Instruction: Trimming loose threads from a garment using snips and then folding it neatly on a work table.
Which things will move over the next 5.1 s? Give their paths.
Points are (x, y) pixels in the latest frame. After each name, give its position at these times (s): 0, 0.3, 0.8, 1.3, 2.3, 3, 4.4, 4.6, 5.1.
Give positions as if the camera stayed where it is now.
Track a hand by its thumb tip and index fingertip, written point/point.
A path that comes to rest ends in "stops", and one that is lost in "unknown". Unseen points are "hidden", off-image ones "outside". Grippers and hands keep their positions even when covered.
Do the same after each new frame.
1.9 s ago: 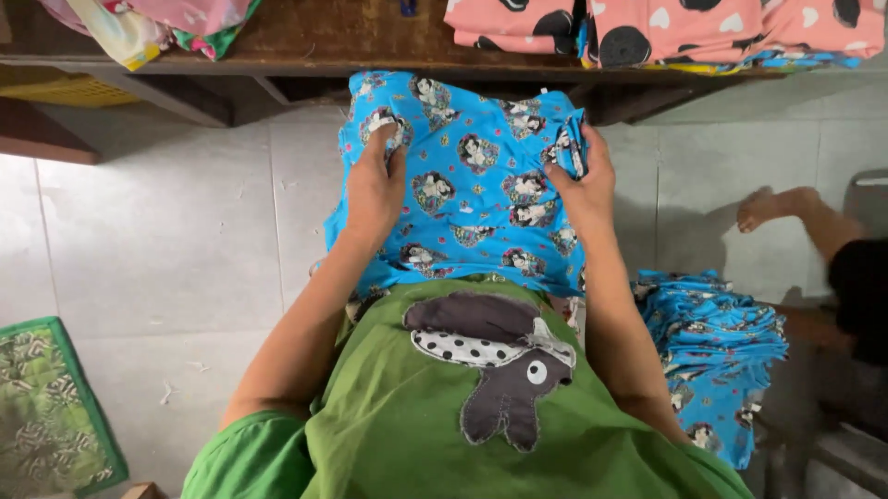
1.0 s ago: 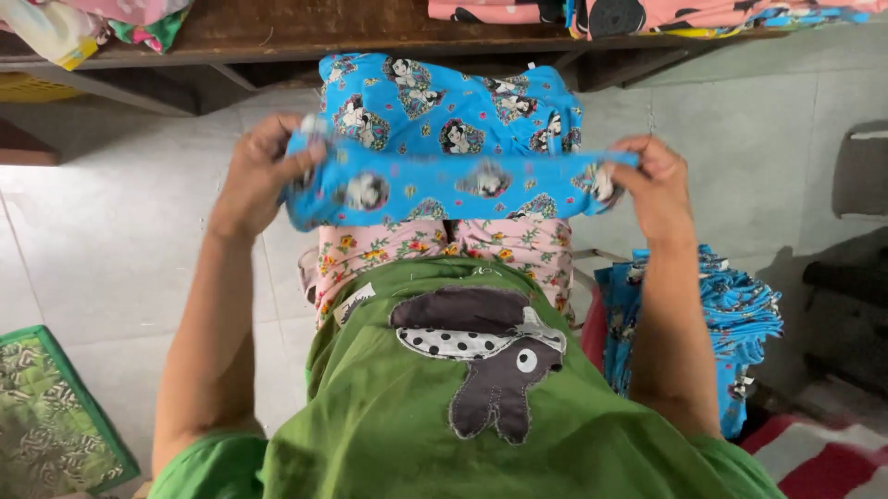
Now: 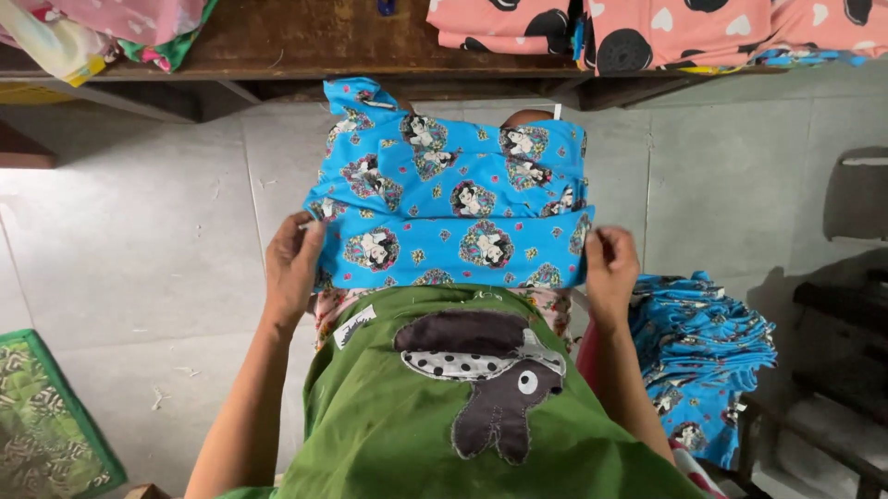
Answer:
blue cartoon-print shirt: (451, 201) (449, 201) (448, 201) (451, 202) (458, 238) (466, 238) (468, 253) (467, 246) (459, 216)
left hand: (319, 225)/(321, 222) (316, 212)/(303, 170) (388, 176)/(378, 167) (387, 209)/(354, 174) (382, 297)/(361, 304) (397, 239)/(379, 245) (346, 378)/(343, 349) (341, 320)/(339, 293) (319, 251)/(319, 255)
right hand: (593, 235)/(599, 232) (539, 191)/(555, 170) (532, 188)/(551, 176) (531, 224)/(544, 204) (557, 308)/(555, 323) (570, 261)/(581, 276) (578, 354)/(573, 340) (609, 316)/(610, 294) (599, 248)/(598, 255)

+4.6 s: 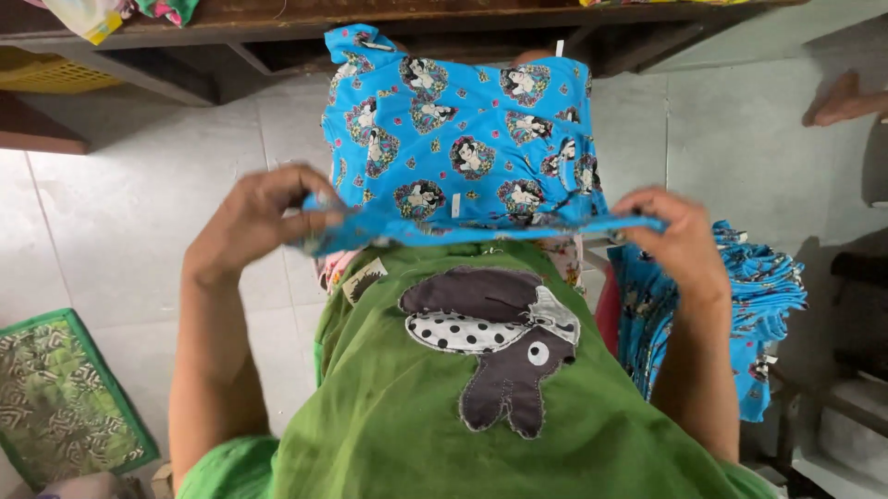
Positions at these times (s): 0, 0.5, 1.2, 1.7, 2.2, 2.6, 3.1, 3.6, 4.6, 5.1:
blue cartoon-print shirt: (462, 155) (457, 138) (444, 140) (446, 165) (436, 176) (383, 170) (336, 171) (357, 133) (554, 114) (551, 113)
left hand: (338, 225)/(336, 198) (320, 176)/(321, 184) (355, 49)/(345, 53) (298, 170)/(325, 193) (491, 169)/(463, 117) (418, 158)/(427, 125) (297, 162)/(300, 140) (293, 154)/(285, 128) (529, 117)/(510, 116) (519, 102)/(496, 96)
right hand: (614, 234)/(614, 209) (602, 168)/(601, 176) (558, 62)/(573, 67) (601, 168)/(601, 159) (570, 151)/(575, 135) (459, 104)/(470, 72) (374, 103)/(383, 95) (391, 124)/(406, 103) (596, 145)/(602, 154) (583, 160)/(609, 151)

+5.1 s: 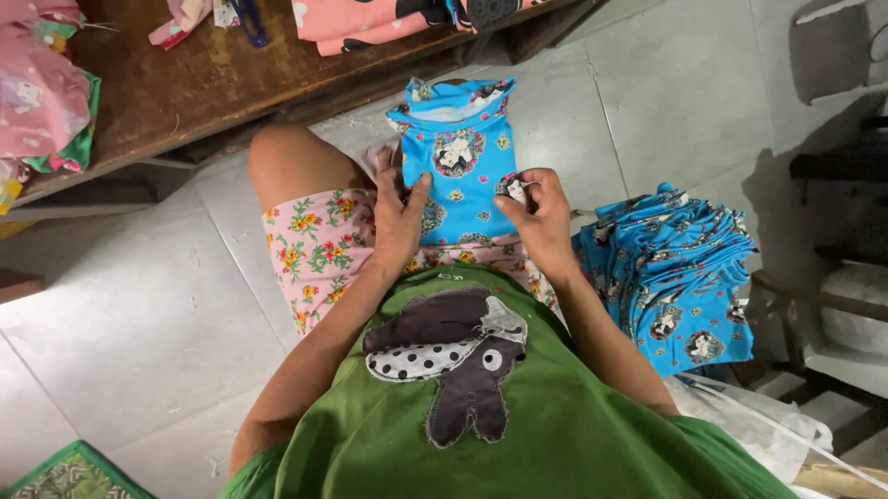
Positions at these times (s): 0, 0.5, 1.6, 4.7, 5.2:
blue cartoon-print shirt: (458, 166) (483, 156) (515, 145) hidden (558, 82)
left hand: (422, 172)/(401, 164) (469, 155)/(448, 109) (507, 134)/(501, 127) unknown
right hand: (502, 198)/(524, 182) (507, 146)/(544, 110) (562, 178)/(526, 169) unknown

